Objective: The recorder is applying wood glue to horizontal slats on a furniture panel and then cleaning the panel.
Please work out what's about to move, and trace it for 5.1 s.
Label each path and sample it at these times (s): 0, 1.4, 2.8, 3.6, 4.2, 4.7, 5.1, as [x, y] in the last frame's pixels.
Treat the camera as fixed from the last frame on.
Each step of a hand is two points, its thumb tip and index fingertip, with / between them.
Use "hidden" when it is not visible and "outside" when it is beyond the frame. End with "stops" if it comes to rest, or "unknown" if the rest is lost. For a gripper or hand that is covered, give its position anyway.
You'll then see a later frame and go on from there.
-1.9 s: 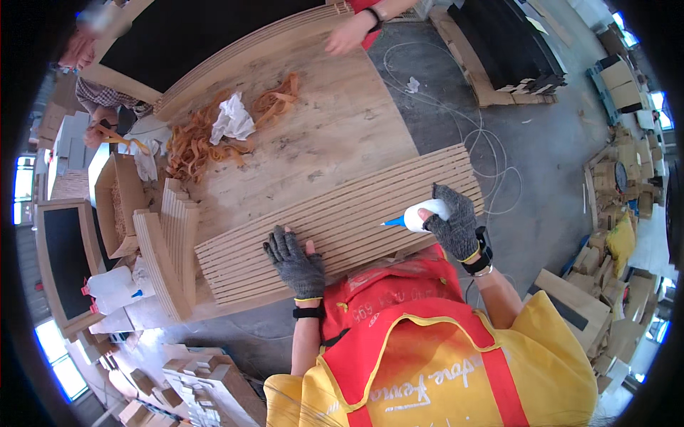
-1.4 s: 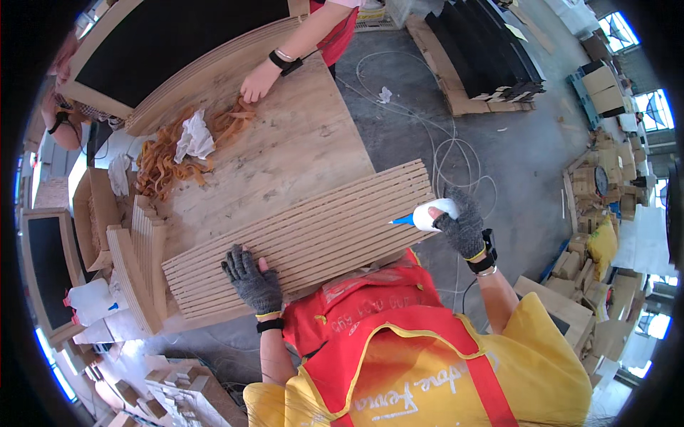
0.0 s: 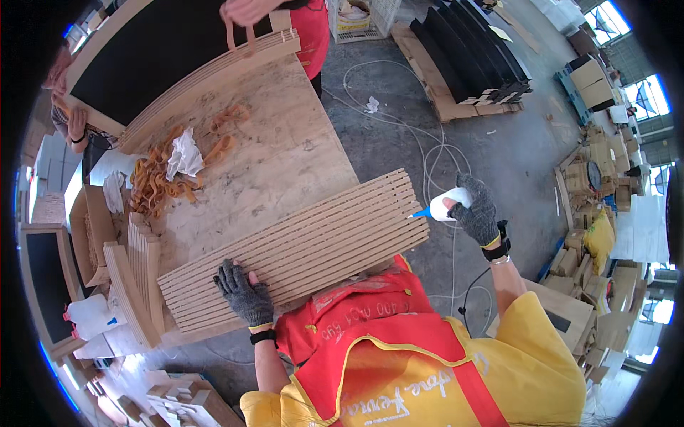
white glue bottle with blue nozzle: [446, 206] [452, 202] [425, 215] [237, 293] [196, 311] [193, 315] [201, 311]
left hand: [251, 274]/[236, 262] [250, 273]/[234, 261] [252, 274]/[237, 264] [189, 323]/[178, 319] [193, 312]/[195, 306] stops
right hand: [445, 205]/[459, 180] [451, 200]/[464, 176] [425, 222]/[426, 197] [235, 280]/[246, 265] [192, 308]/[199, 293] [190, 314]/[193, 296] [197, 311]/[205, 291]

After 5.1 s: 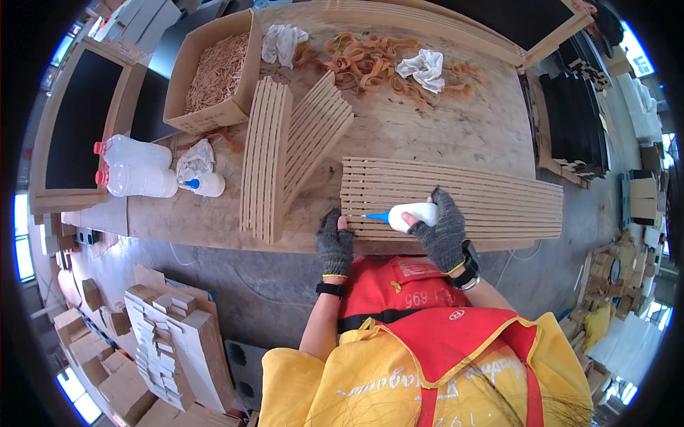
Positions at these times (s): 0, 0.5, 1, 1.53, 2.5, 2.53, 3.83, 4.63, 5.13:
white glue bottle with blue nozzle: [408, 217] [409, 217] [409, 216] [420, 220] [505, 227] [507, 227] [566, 230] [571, 228] [574, 228]
left hand: [342, 218]/[338, 213] [341, 218]/[341, 220] [340, 218]/[338, 215] [339, 217]/[337, 217] [425, 238]/[426, 202] [430, 239]/[432, 201] [471, 247]/[489, 206] unknown
right hand: [408, 215]/[430, 198] [404, 216]/[426, 190] [406, 215]/[430, 199] [417, 216]/[434, 197] [506, 225]/[516, 212] [509, 225]/[518, 212] [568, 229]/[573, 220] [572, 227]/[580, 216] [576, 226]/[585, 216]

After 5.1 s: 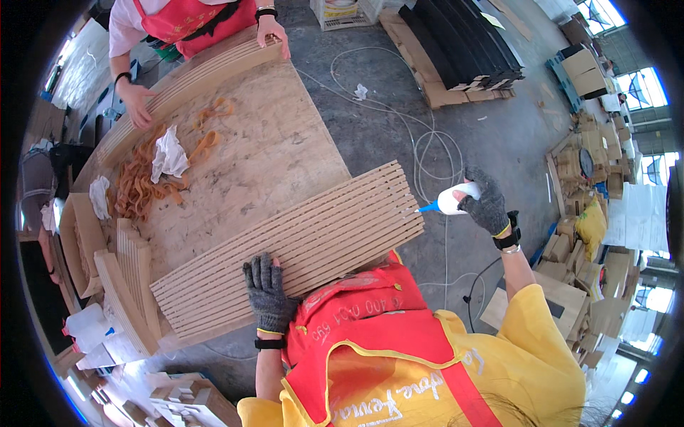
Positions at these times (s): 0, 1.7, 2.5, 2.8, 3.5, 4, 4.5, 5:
white glue bottle with blue nozzle: [453, 200] [226, 295] [200, 321] [196, 321] [202, 316] [198, 317] [195, 308] [209, 307]
left hand: [304, 292]/[277, 258] [197, 334]/[179, 322] [191, 318]/[197, 315] [189, 316]/[194, 310] [189, 318]/[195, 316] [196, 313]/[197, 302] [183, 320]/[185, 313] [203, 310]/[201, 298]
right hand: [456, 195]/[467, 172] [214, 304]/[213, 294] [195, 313]/[205, 307] [191, 317]/[198, 304] [196, 313]/[203, 292] [190, 314]/[195, 292] [185, 306]/[194, 285] [202, 304]/[205, 279]

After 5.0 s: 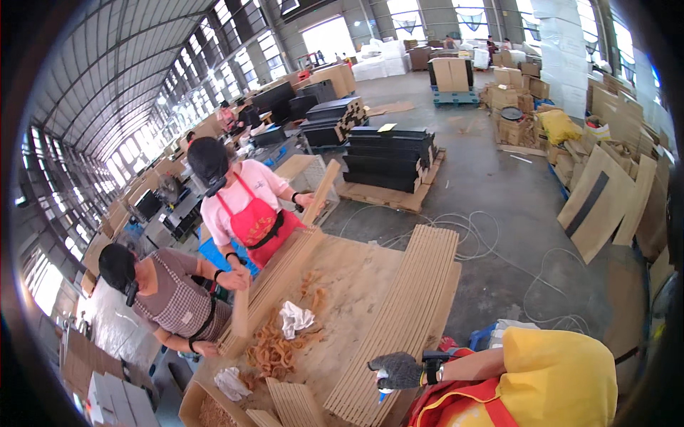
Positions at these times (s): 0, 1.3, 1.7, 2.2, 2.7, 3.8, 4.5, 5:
white glue bottle with blue nozzle: [385, 383] [427, 304] [437, 269] [446, 245] [451, 225] [452, 222] [453, 214] [448, 214]
left hand: [381, 406]/[373, 404] [400, 365]/[383, 354] [408, 383]/[387, 364] [409, 388]/[386, 368] [410, 389]/[387, 371] [416, 387]/[387, 376] [403, 389]/[383, 372] [403, 388]/[383, 372]
right hand: [378, 383]/[370, 365] [421, 303]/[414, 290] [435, 268]/[430, 257] [445, 243]/[439, 231] [448, 223]/[443, 212] [448, 219]/[445, 210] [448, 211]/[446, 201] [446, 211]/[441, 202]

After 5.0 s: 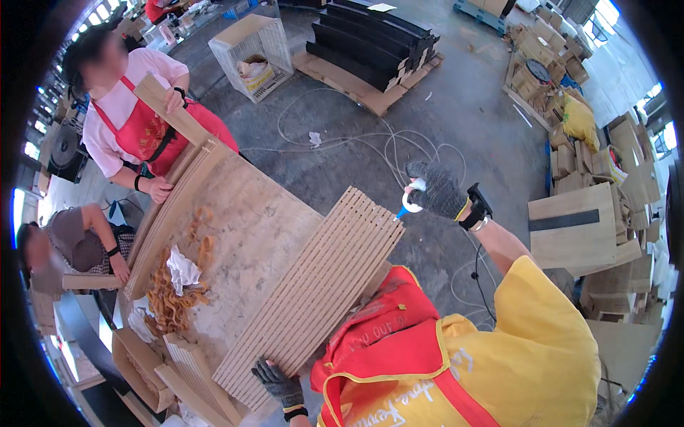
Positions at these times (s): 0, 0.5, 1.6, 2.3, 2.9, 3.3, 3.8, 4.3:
white glue bottle with blue nozzle: [413, 199] hidden [301, 319] [286, 363] [288, 366] [294, 352] [300, 349] [287, 372]
left hand: [290, 369]/[268, 361] [284, 357]/[268, 353] [276, 384]/[244, 384] [268, 388]/[253, 387] [268, 394]/[254, 390] [269, 395]/[254, 391] [272, 397]/[251, 392] [274, 394]/[258, 387]
right hand: [411, 191]/[411, 172] [379, 243]/[367, 227] [305, 299]/[300, 302] [284, 352]/[282, 348] [290, 365]/[282, 355] [299, 354]/[290, 342] [300, 330]/[287, 340] [282, 366]/[285, 360]

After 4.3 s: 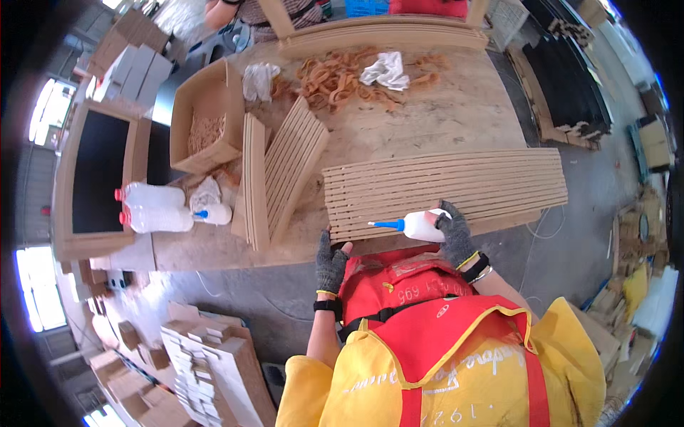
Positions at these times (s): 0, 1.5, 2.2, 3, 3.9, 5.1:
white glue bottle with blue nozzle: [422, 225] [363, 238] [375, 226] [384, 230] [389, 231] [495, 216]
left hand: [348, 245]/[330, 228] [337, 237]/[338, 230] [338, 236]/[341, 230] [337, 238]/[339, 231] [334, 239]/[336, 232] [419, 243]/[416, 209]
right hand: [429, 215]/[431, 213] [363, 248]/[364, 227] [375, 232]/[383, 210] [380, 230]/[395, 214] [385, 230]/[398, 212] [495, 214]/[502, 203]

